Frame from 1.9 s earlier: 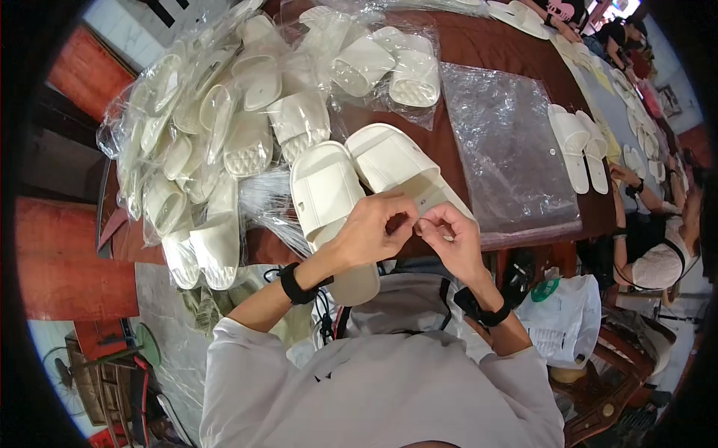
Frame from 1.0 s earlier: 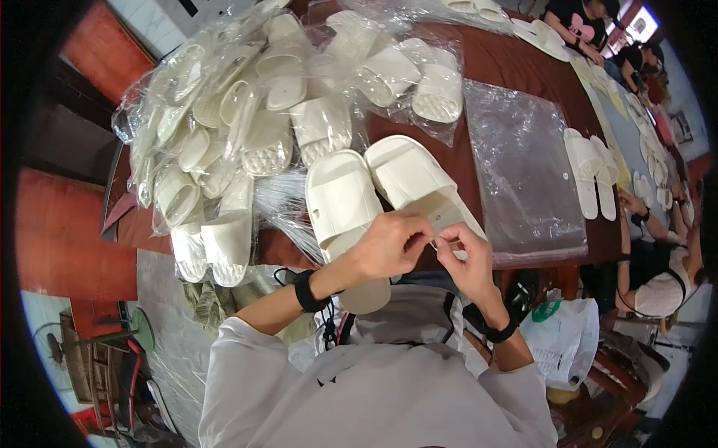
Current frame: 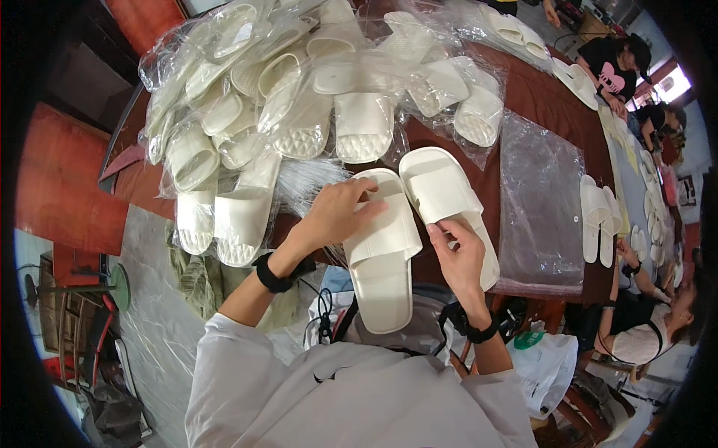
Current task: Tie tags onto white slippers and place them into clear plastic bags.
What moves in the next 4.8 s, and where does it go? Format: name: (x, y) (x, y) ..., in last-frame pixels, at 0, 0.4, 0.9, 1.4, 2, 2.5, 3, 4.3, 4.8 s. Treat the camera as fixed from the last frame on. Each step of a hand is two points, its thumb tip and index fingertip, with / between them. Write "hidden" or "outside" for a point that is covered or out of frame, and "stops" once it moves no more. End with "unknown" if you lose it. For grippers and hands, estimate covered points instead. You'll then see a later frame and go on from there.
thin plastic tag fastener: (424, 224) (414, 202) (406, 188) (418, 190) (424, 170) (433, 173) (431, 177) (429, 178) (421, 180)
left hand: (382, 214)/(375, 187) (405, 190)/(398, 183) (388, 139)/(385, 154) (387, 161)/(388, 167) (404, 168)/(405, 168) (422, 178)/(419, 175) (420, 183)/(421, 181) (421, 179)/(419, 180) (412, 170)/(411, 162)
right hand: (430, 228)/(436, 225) (431, 229)/(436, 225) (432, 229)/(437, 226) (450, 225)/(455, 220) (441, 175)/(444, 172) (442, 177)/(443, 173) (440, 184)/(444, 179) (436, 182)/(441, 179) (462, 201)/(471, 195)

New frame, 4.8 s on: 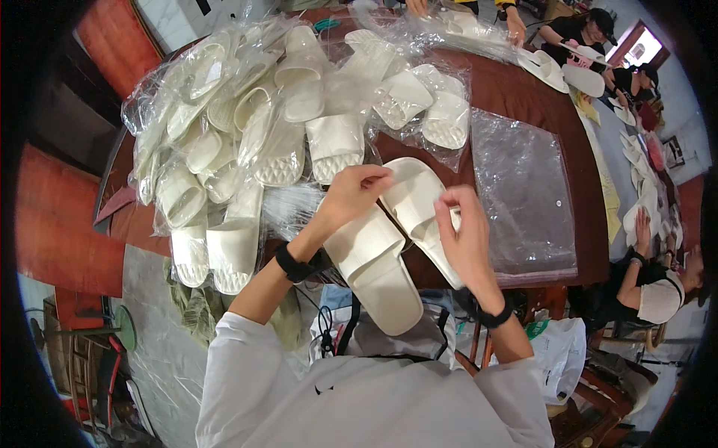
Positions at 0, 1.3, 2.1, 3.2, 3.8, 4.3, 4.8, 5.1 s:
white slipper: (372, 258) (572, 209) stops
white slipper: (424, 215) (601, 201) (601, 215) stops
clear plastic bag: (424, 110) (424, 110) (425, 91) outside (422, 211) (426, 253) (430, 240) (430, 240)
white textured slipper: (403, 97) (403, 97) (404, 75) (365, 89) stops
white textured slipper: (447, 113) (447, 113) (445, 107) (415, 96) stops
left hand: (388, 183)/(387, 175) (387, 207)/(387, 189) (413, 87)/(409, 89) unknown
right hand: (438, 205)/(447, 198) (594, 212)/(597, 210) (483, 254)/(486, 241) (482, 252)/(485, 240) (518, 244)/(517, 233) (518, 202)/(512, 196) (523, 206)/(518, 193) (491, 242)/(484, 241)

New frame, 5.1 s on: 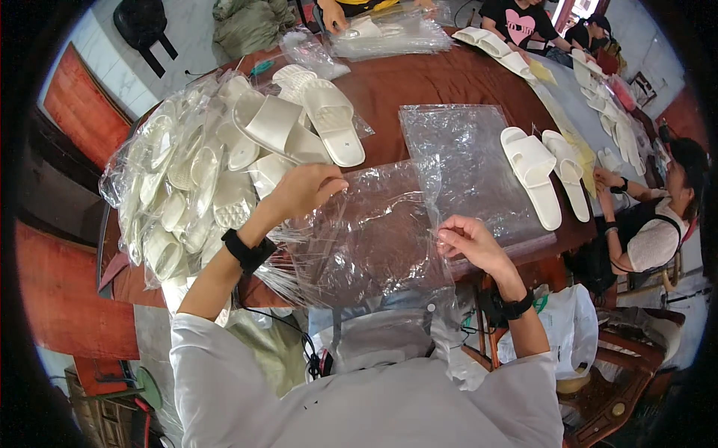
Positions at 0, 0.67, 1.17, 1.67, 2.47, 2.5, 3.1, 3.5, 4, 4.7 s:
clear plastic bag: (376, 246) (375, 239) (422, 220) (452, 231) (449, 221) (450, 222) (491, 185) (476, 173) (469, 176) (469, 176)
white textured slipper: (278, 128) (278, 128) (278, 128) (278, 128) (278, 128) (278, 128) (278, 128) (278, 128) (292, 143) (321, 266)
white textured slipper: (333, 121) (333, 121) (333, 121) (333, 121) (333, 121) (333, 121) (333, 121) (333, 121) (333, 121) (360, 176)
left hand: (347, 180)/(338, 179) (384, 148)/(382, 152) (364, 165)/(353, 174) (358, 167)/(357, 176) (365, 171)/(364, 178) (365, 167)/(364, 175) (447, 162)/(455, 134) (443, 196)/(441, 168) (293, 138)/(269, 99) (312, 263)/(301, 215)
right hand: (441, 233)/(436, 234) (450, 292)/(446, 282) (518, 258)/(514, 266) (540, 245)/(548, 236) (445, 333)/(445, 319) (446, 335)/(444, 322) (456, 263)/(453, 246) (444, 246)/(450, 233) (442, 271)/(448, 254) (419, 233)/(420, 210)

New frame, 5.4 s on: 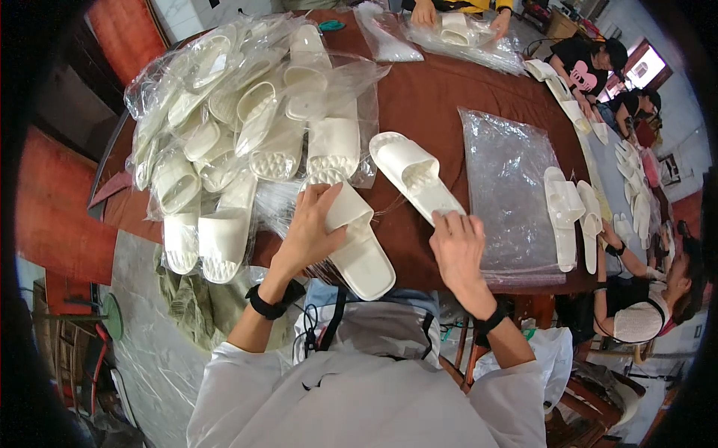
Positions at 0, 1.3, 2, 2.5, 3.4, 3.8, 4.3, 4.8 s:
white textured slipper: (353, 237) (355, 237) (362, 242) (367, 243) (570, 204) (559, 197) (555, 175) (555, 175)
white textured slipper: (416, 179) (415, 226) (415, 221) (418, 223) (600, 199) (585, 180) (588, 199) (591, 221)
left hand: (339, 228)/(338, 185) (414, 260)/(421, 250) (332, 229)/(336, 206) (341, 235)/(343, 215) (469, 287)/(486, 264) (472, 285)/(488, 269) (475, 281)/(486, 266) (393, 285)/(404, 251)
right hand: (440, 232)/(439, 214) (435, 260)/(440, 256) (409, 258)/(419, 242) (391, 242)/(401, 235) (595, 197)/(597, 213) (594, 195)/(598, 191) (510, 235)/(519, 217) (492, 243)/(505, 226)

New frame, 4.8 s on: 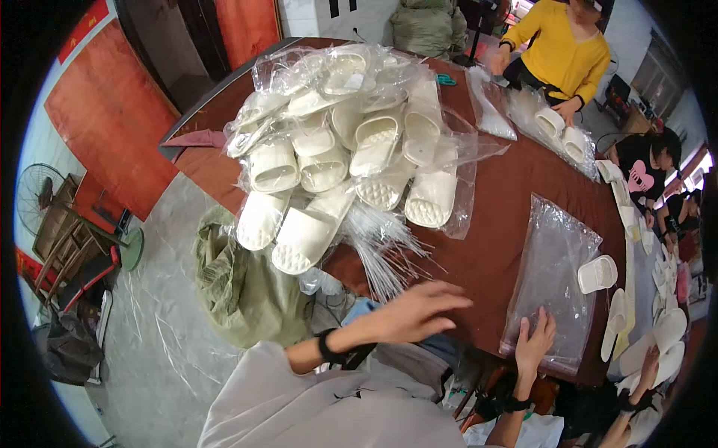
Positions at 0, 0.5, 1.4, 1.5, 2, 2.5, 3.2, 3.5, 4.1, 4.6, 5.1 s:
clear plastic bag: (289, 226) (289, 226) (267, 263) (264, 266) (433, 295) (458, 247) (488, 222) (479, 185) (467, 137) (330, 27) (481, 257)
white textured slipper: (261, 218) (261, 218) (232, 247) (232, 247) (415, 258) (464, 222) (480, 199) (481, 175) (484, 154) (464, 151) (464, 151)
white textured slipper: (310, 230) (310, 230) (311, 288) (299, 302) (368, 336) (417, 256) (434, 212) (435, 180) (444, 176) (458, 195) (458, 195)
left hand: (449, 326)/(468, 301) (246, 239)/(236, 237) (212, 308)/(210, 284) (196, 309)/(197, 284) (312, 255)/(318, 237) (442, 171)/(446, 168) (491, 134)/(513, 135) (497, 86)/(505, 84) (464, 24)/(477, 28) outside (408, 63)/(420, 50)
right hand: (528, 321)/(544, 309) (398, 296)/(402, 275) (346, 278)/(331, 279) (344, 293)/(326, 292) (414, 351)/(406, 332) (400, 332)/(397, 310) (464, 328)/(465, 319) (487, 332)/(487, 326) (489, 302)/(489, 292) (470, 283)/(468, 271) (525, 322)/(524, 307)

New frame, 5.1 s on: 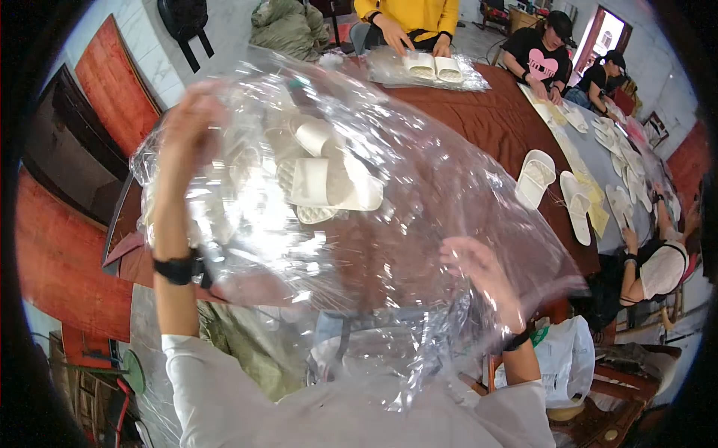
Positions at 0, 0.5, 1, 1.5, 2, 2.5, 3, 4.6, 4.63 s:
clear plastic bag: (370, 224) (414, 259) (432, 261) (444, 269) (447, 271) (456, 252) (484, 240) (484, 248) (484, 247)
left hand: (202, 106)/(211, 86) (395, 168)/(403, 161) (419, 193)/(414, 186) (408, 220)/(413, 219) (398, 225)/(393, 220) (391, 211)/(386, 213) (406, 192)/(408, 194) (428, 249)/(413, 194) (428, 249)/(412, 194)
right hand: (459, 259)/(451, 245) (521, 257)/(507, 257) (508, 281)/(509, 271) (514, 242)/(508, 241) (503, 200)/(498, 205) (516, 281)/(514, 287) (546, 252)/(547, 262) (539, 274)/(545, 272) (539, 276)/(545, 276)

